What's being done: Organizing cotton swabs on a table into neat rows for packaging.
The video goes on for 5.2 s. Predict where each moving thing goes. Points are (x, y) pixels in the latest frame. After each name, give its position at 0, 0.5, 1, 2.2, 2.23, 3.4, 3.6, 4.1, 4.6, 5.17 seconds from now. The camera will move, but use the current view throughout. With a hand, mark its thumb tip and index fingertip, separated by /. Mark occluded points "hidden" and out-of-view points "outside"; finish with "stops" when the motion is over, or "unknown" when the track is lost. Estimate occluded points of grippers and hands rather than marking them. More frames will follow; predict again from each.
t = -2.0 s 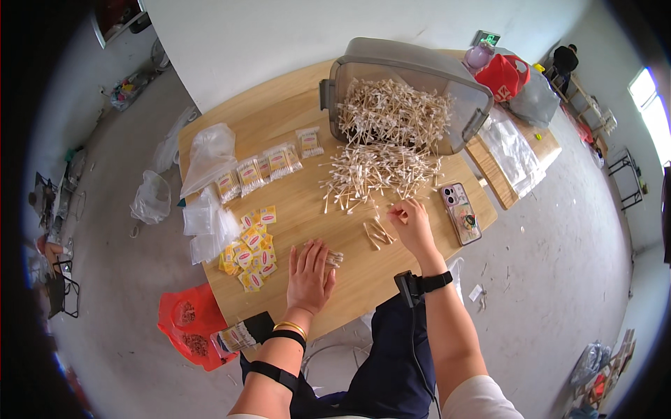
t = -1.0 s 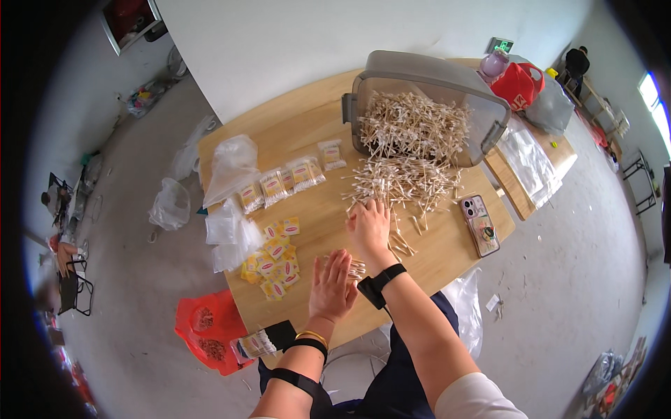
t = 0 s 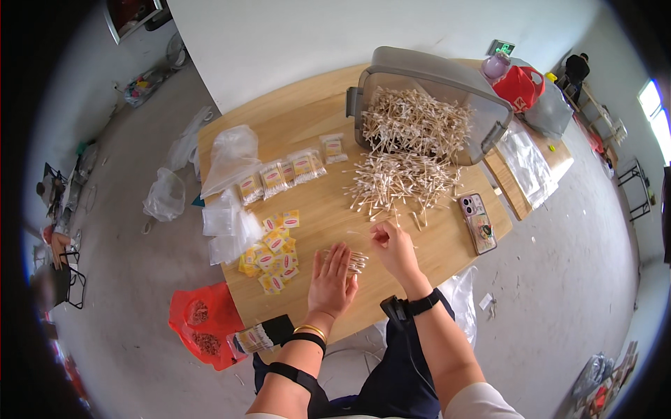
right hand: (371, 243)/(372, 238) (385, 253)/(386, 251) (385, 255)/(386, 254) (405, 244)/(410, 235) (405, 242)/(410, 232) (351, 251)/(352, 246) (368, 240)/(365, 238) (392, 264)/(389, 257) (367, 287)/(373, 256) (368, 287)/(373, 256)

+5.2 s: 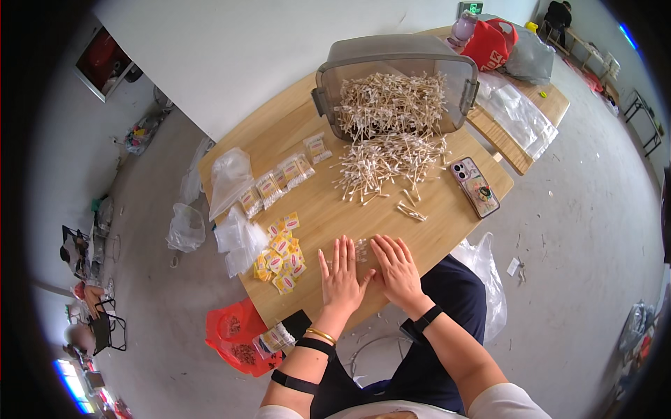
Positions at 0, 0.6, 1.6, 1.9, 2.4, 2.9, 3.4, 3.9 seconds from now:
single cotton swab: hidden hidden hidden hidden (377, 222) (376, 227) (375, 228) (371, 241)
right hand: (376, 271)/(374, 240) (372, 251)/(370, 233) (379, 244)/(369, 232) (365, 214)/(358, 198) (389, 247)/(387, 230) (384, 228)/(387, 224) (389, 230)/(388, 224) (399, 244)/(400, 242)

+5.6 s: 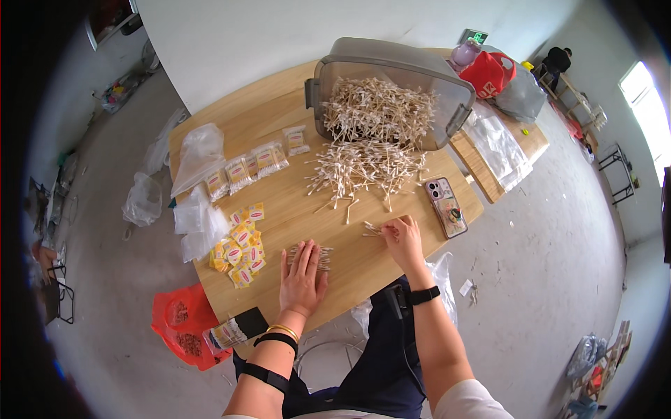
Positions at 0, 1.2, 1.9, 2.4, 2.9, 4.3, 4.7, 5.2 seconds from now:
small bunch of cotton swabs: (377, 229) (380, 232) (380, 232) (380, 232) (380, 232) (379, 230) (377, 226) (390, 216)
right hand: (384, 233)/(386, 225) (378, 258)/(378, 256) (382, 259)/(384, 259) (382, 261)/(385, 261) (386, 259)/(388, 259) (381, 236)/(387, 219) (376, 232)/(379, 225) (385, 225)/(391, 223)

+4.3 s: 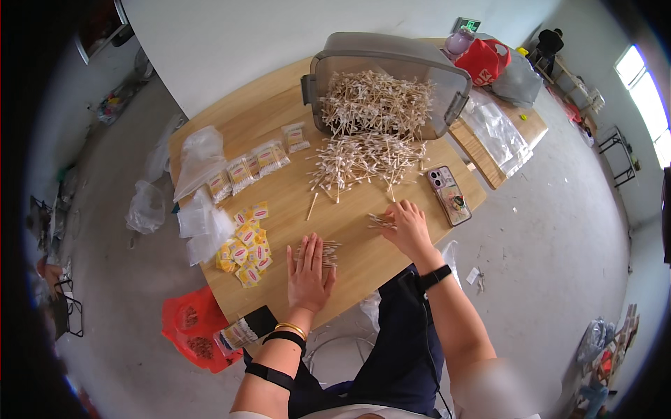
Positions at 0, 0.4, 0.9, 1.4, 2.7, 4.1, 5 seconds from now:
small bunch of cotton swabs: (383, 222) (381, 218) (393, 208) (400, 223) (371, 282) (198, 348) hidden
left hand: (333, 270)/(318, 238) (333, 269)/(319, 239) (336, 268)/(322, 240) (364, 306)/(369, 286) (337, 288)/(364, 281) (191, 352)/(201, 340) (323, 295)/(309, 268)
right hand: (386, 228)/(390, 211) (380, 224)/(383, 218) (389, 217)/(394, 214) (395, 227)/(404, 224) (364, 279)/(368, 278) (332, 315)/(333, 313) (357, 282)/(355, 272)

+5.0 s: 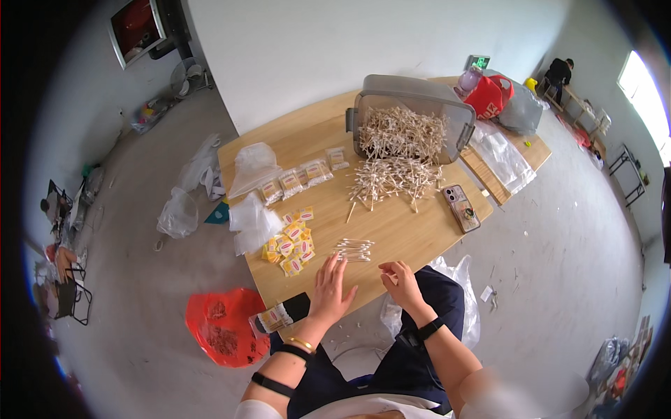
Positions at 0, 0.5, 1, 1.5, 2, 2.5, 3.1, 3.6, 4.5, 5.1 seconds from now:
row of cotton swabs: (354, 250) (352, 251) (352, 253) (354, 265) (353, 266) stops
left hand: (354, 286)/(344, 260) (363, 270)/(351, 241) (360, 270)/(350, 243) (363, 282)/(352, 257) (362, 285)/(350, 258) (363, 291)/(352, 261) (370, 290)/(353, 257) unknown
right hand: (384, 277)/(382, 268) (386, 257)/(383, 250) (375, 254)/(365, 242) (379, 268)/(373, 254) (364, 259)/(357, 255) (381, 275)/(378, 260) (381, 279)/(379, 263) (379, 280)/(378, 262) (349, 288)/(357, 255) (366, 291)/(375, 254)

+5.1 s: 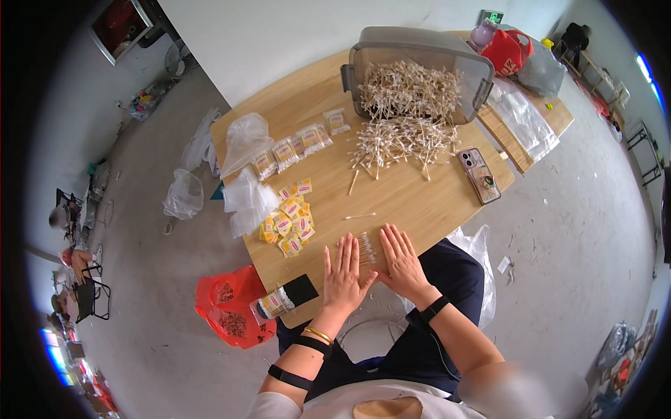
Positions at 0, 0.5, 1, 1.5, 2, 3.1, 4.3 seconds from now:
right hand: (375, 270)/(384, 230) (373, 262)/(370, 237) (375, 244)/(368, 226) (391, 269)/(385, 246) (389, 275)/(375, 257) (363, 277)/(371, 239) (360, 270)/(362, 234)

